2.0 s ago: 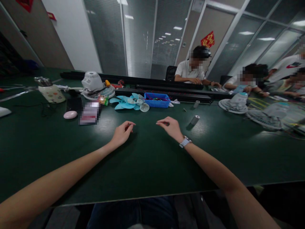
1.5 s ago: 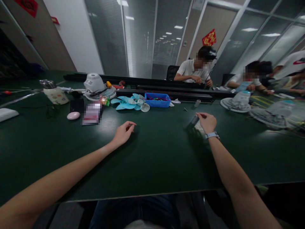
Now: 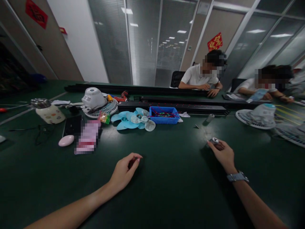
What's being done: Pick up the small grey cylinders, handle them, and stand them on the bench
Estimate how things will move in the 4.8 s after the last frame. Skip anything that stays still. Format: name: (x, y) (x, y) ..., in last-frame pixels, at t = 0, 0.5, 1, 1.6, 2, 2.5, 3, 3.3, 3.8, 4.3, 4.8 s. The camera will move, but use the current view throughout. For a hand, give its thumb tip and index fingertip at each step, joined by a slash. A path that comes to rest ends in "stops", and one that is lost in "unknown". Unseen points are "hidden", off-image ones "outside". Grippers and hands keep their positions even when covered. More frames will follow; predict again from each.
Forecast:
grey metal cylinder: (213, 142) (152, 161) (149, 163) (150, 167) (151, 165) (211, 144) (206, 158) (206, 158) (206, 158) (206, 158) (209, 154)
tiny dark metal insert: hidden hidden hidden (147, 157) (145, 164) (139, 170) (139, 170) (129, 177) hidden hidden hidden
left hand: (193, 157)/(196, 156) (203, 157)/(203, 143) (206, 159)/(209, 153) (204, 152)/(205, 149) (201, 161)/(202, 157) (195, 151)/(198, 149) (194, 151)/(197, 150) (193, 152)/(196, 151) (195, 152)/(197, 150) stops
right hand: (265, 138)/(271, 136) (207, 164)/(209, 153) (201, 170)/(204, 157) (204, 167)/(209, 158) (208, 164)/(211, 154) (271, 138)/(277, 135) (208, 168)/(207, 154) (202, 161)/(203, 156) (281, 135)/(280, 134) (281, 135)/(280, 133) (269, 139)/(275, 136)

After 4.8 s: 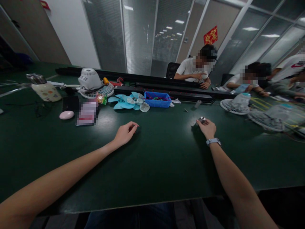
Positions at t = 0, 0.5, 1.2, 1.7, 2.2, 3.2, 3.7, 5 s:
grey metal cylinder: (202, 122) (148, 134) (149, 132) (172, 123) (208, 124) (206, 127) hidden (205, 121)
tiny dark metal insert: hidden hidden (143, 127) (142, 135) (142, 135) hidden hidden hidden
left hand: (191, 122)/(192, 122) (199, 128)/(200, 124) (196, 126)/(198, 124) (193, 126)/(194, 125) (189, 123)/(192, 124) (185, 125)/(190, 124) stops
right hand: (253, 116)/(257, 115) (202, 134)/(201, 125) (201, 135)/(201, 125) (224, 121)/(226, 115) (259, 117)/(268, 114) (230, 118)/(225, 113) (261, 115)/(259, 110) (253, 113)/(257, 111)

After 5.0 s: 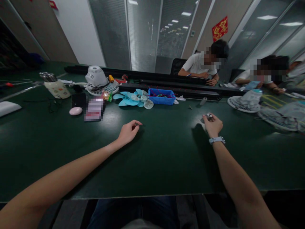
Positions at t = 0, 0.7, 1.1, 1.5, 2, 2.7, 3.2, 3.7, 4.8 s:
grey metal cylinder: (209, 118) (157, 126) (157, 125) (189, 112) (215, 120) (213, 120) stops
left hand: (191, 122)/(195, 120) (210, 121)/(210, 119) (199, 125)/(199, 123) (193, 119)/(195, 117) (204, 124)/(207, 115) (202, 124)/(206, 121) (189, 120)/(190, 118) (190, 121)/(192, 120) (193, 123)/(193, 120)
right hand: (258, 111)/(263, 109) (205, 130)/(210, 124) (205, 130)/(209, 123) (243, 110)/(248, 109) (269, 116)/(279, 117) (270, 111)/(286, 108) (196, 126)/(196, 123) (258, 101)/(258, 100) (279, 111)/(281, 110)

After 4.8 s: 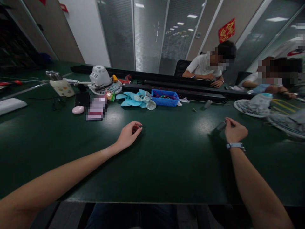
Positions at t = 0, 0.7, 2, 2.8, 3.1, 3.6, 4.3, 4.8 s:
grey metal cylinder: (221, 126) (215, 121) (168, 117) (210, 120) stops
left hand: (195, 124)/(196, 122) (196, 124)/(196, 122) (204, 129)/(204, 124) (196, 118)/(196, 118) (196, 119)/(197, 119) (196, 119)/(197, 119) (197, 119)/(197, 118) (193, 122)/(192, 119)
right hand: (286, 115)/(289, 114) (268, 116)/(279, 109) (225, 119)/(227, 112) (225, 122)/(227, 109) (203, 139)/(197, 130) (212, 133)/(211, 122) (268, 107)/(269, 107) (277, 110)/(277, 112)

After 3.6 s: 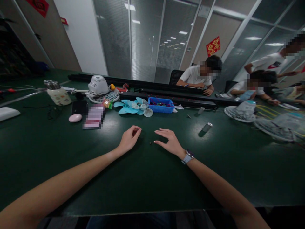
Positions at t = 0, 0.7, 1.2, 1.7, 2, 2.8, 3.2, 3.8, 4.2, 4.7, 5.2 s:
grey metal cylinder: (207, 128) (207, 128) (207, 128) (207, 128) (199, 126) (152, 139) (150, 139) (202, 120) (212, 129) (211, 131) (211, 131)
tiny dark metal insert: (150, 143) hidden hidden hidden hidden hidden (144, 137) (143, 139) (143, 139) hidden hidden
left hand: (194, 126)/(195, 127) (194, 127)/(194, 125) (190, 130)/(189, 127) (190, 130)/(189, 127) (189, 130)/(189, 127) (206, 133)/(207, 130) (197, 135)/(197, 133) (188, 129)/(192, 129) (187, 131)/(190, 135) stops
right hand: (210, 140)/(208, 129) (261, 114)/(261, 114) (268, 116)/(268, 118) (265, 119)/(267, 118) (251, 120)/(257, 116) (203, 140)/(201, 130) (203, 141)/(201, 130) (254, 116)/(259, 112) (266, 125)/(275, 123) (198, 148)/(193, 137) (217, 132)/(210, 130)

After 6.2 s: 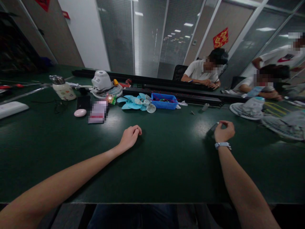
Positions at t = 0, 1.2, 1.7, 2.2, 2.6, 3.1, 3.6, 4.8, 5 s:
grey metal cylinder: (215, 127) (217, 125) (170, 123) (152, 134) (151, 134) (155, 132) (210, 120) (209, 125) (209, 125)
tiny dark metal insert: hidden hidden hidden hidden (146, 127) (144, 135) (144, 135) (146, 140) hidden
left hand: (192, 126)/(195, 131) (192, 127)/(195, 131) (192, 127)/(196, 130) (208, 132)/(210, 129) (200, 126)/(201, 124) (199, 128)/(201, 126) (187, 112)/(197, 116) (194, 130)/(190, 133) (194, 130)/(189, 133)
right hand: (279, 120)/(278, 117) (268, 121)/(279, 120) (224, 123)/(228, 116) (204, 141)/(207, 129) (204, 140)/(206, 128) (207, 136)/(208, 126) (264, 118)/(271, 116) (205, 140)/(198, 138) (218, 127)/(212, 125)

